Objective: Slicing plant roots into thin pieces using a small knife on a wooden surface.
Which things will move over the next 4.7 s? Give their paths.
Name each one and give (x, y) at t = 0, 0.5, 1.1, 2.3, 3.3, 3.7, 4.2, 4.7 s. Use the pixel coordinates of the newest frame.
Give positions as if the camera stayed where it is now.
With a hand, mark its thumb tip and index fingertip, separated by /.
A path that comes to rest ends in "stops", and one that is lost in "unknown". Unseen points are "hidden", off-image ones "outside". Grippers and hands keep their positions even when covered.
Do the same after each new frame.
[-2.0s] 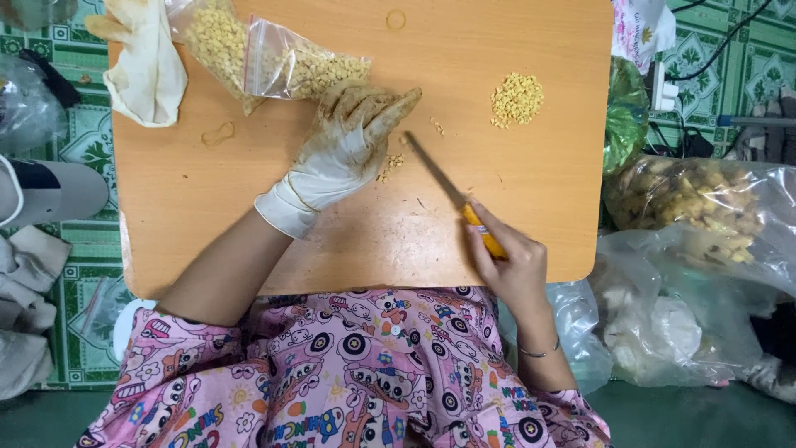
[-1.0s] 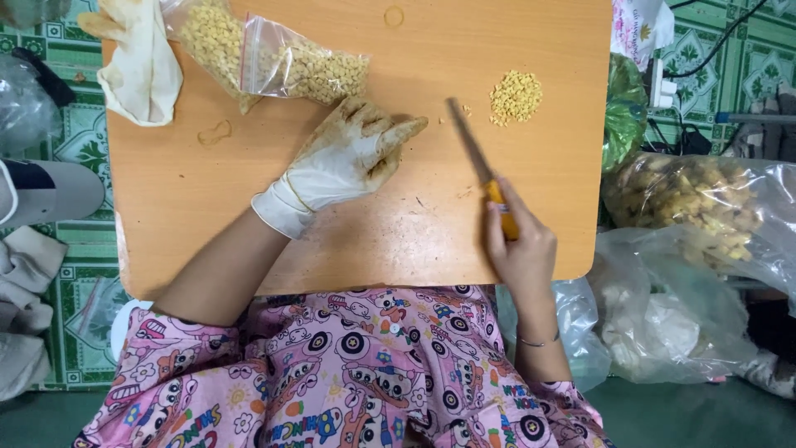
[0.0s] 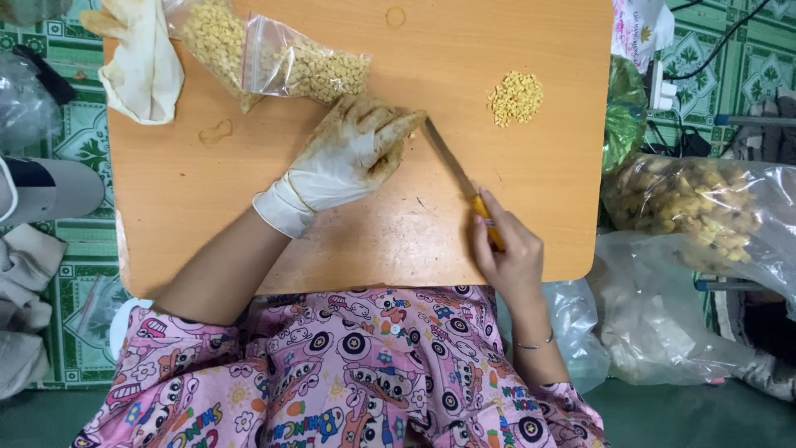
small knife with yellow-orange handle: (465, 184) (450, 192) (449, 193) (447, 194) (454, 177) (434, 170) (428, 167) (427, 168)
right hand: (481, 217)/(482, 189) (467, 223)/(470, 194) (465, 224)/(462, 196) (462, 227)/(464, 195) (460, 242)/(469, 195) (443, 235)/(447, 182) stops

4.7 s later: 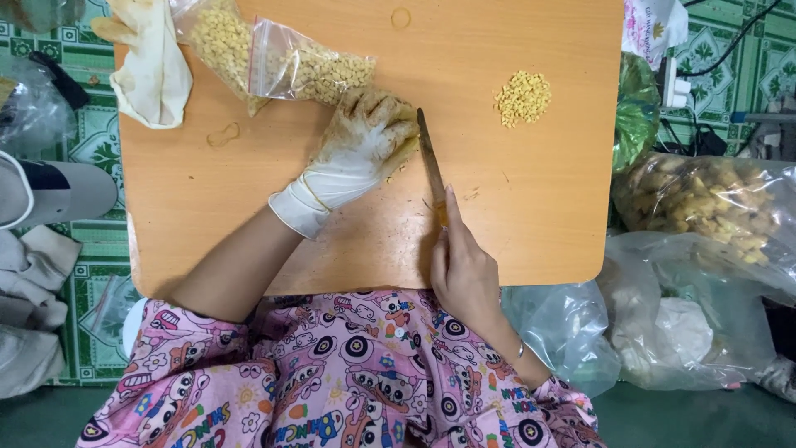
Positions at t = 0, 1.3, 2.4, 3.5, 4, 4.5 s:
small knife with yellow-orange handle: (433, 173) (434, 178) (442, 179) (444, 185) stops
left hand: (415, 144)/(411, 129) (418, 144)/(415, 131) (401, 136)/(436, 104) (405, 144)/(432, 120) (432, 150)/(442, 115) (429, 139)/(439, 134)

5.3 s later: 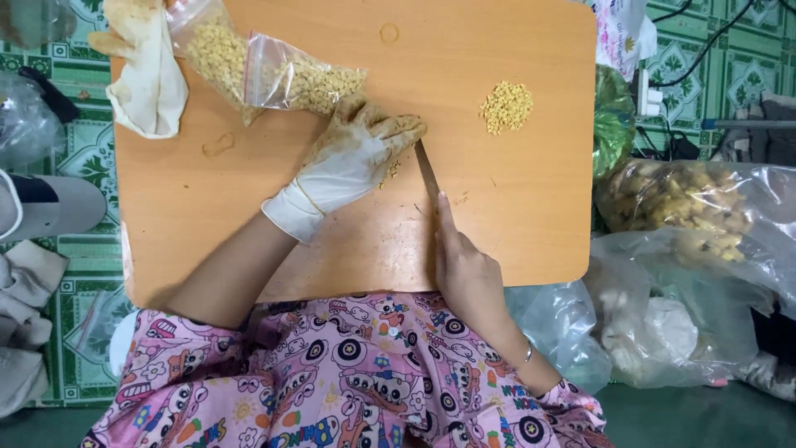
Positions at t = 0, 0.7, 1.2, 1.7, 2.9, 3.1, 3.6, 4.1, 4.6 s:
small knife with yellow-orange handle: (433, 190) (423, 192) (428, 202) (465, 180) (428, 191) (451, 184) (492, 166) (430, 204) (432, 203)
left hand: (400, 147)/(423, 123) (394, 157)/(412, 141) (392, 147)/(410, 123) (384, 146)/(411, 115) (382, 148)/(408, 116) (404, 144)/(416, 108) (378, 145)/(406, 115) (365, 125)/(400, 91) (367, 128)/(399, 94)
right hand: (444, 243)/(443, 195) (428, 243)/(423, 202) (431, 254)/(436, 208) (458, 232)/(470, 185) (432, 246)/(429, 200) (453, 241)/(456, 190) (485, 222)/(501, 175) (458, 244)/(452, 204) (460, 244)/(454, 206)

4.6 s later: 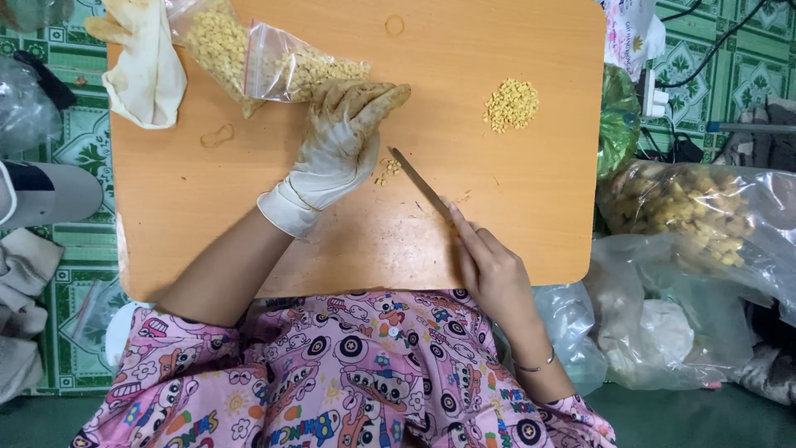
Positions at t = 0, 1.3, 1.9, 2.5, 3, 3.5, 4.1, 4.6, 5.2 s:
left hand: (371, 122)/(406, 88) (371, 124)/(406, 90) (390, 149)/(406, 137) (388, 146)/(383, 145) (393, 158)/(392, 151) (394, 157)/(399, 153) (401, 164)/(394, 149) (388, 144)/(397, 145) (383, 137)/(403, 129)
right hand: (462, 243)/(458, 203) (462, 241)/(457, 203) (462, 239)/(448, 208) (460, 240)/(444, 209) (459, 240)/(443, 208) (459, 241)/(441, 209) (458, 240)/(447, 205) (464, 248)/(451, 218) (454, 250)/(448, 215)

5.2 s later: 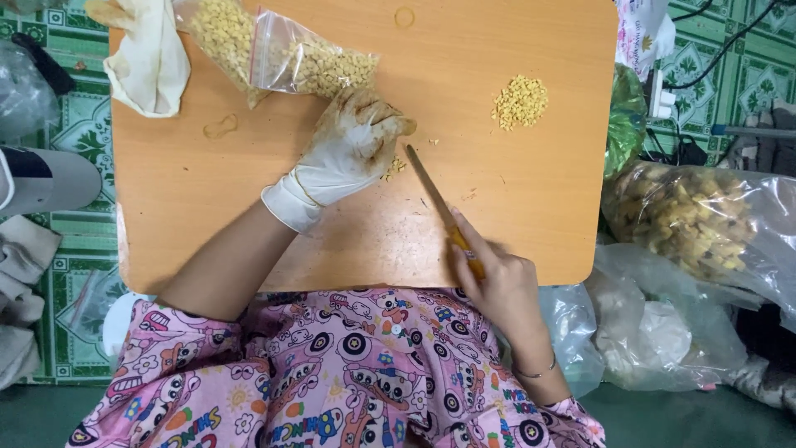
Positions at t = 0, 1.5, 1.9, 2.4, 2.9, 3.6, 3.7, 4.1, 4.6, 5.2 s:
small knife with yellow-orange handle: (443, 209) (477, 176) (472, 183) (471, 182) (470, 181) (475, 191) (478, 188) (493, 184) (451, 204) (464, 194)
small yellow root piece: hidden hidden (417, 148) (415, 150) (413, 149) (415, 145) (416, 135) (392, 124) (387, 122) (386, 122)
left hand: (389, 133)/(410, 125) (397, 142)/(423, 117) (413, 162)/(402, 156) (415, 157)/(411, 150) (424, 151)/(410, 138) (415, 153)/(407, 148) (411, 147)/(411, 138) (397, 128)/(408, 109) (392, 123)/(402, 105) (389, 120)/(399, 105)
right hand: (458, 249)/(453, 213) (503, 208)/(501, 189) (498, 205)/(497, 187) (498, 202)/(497, 184) (498, 202)/(497, 184) (504, 213)/(495, 193) (509, 215)/(503, 194) (523, 217)/(525, 192) (483, 233)/(482, 206) (494, 225)/(495, 201)

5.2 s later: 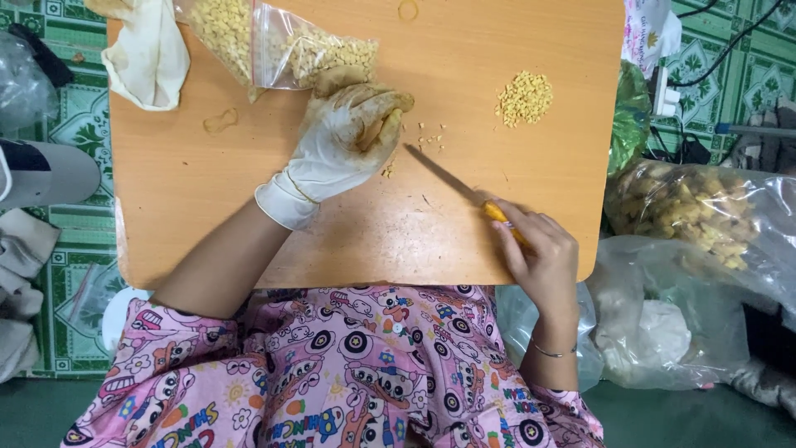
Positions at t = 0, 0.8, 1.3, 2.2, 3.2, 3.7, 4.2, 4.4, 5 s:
small knife with yellow-orange handle: (468, 193) (505, 163) (443, 198) (465, 184) (476, 176) (474, 177) (474, 177) (489, 174) (480, 182)
right hand: (497, 225)/(499, 200) (508, 207)/(521, 181) (464, 231)/(463, 198) (482, 223)/(489, 190) (491, 215)/(495, 184) (494, 213)/(494, 183) (490, 212)/(495, 182) (501, 210)/(507, 181) (498, 217)/(501, 190)

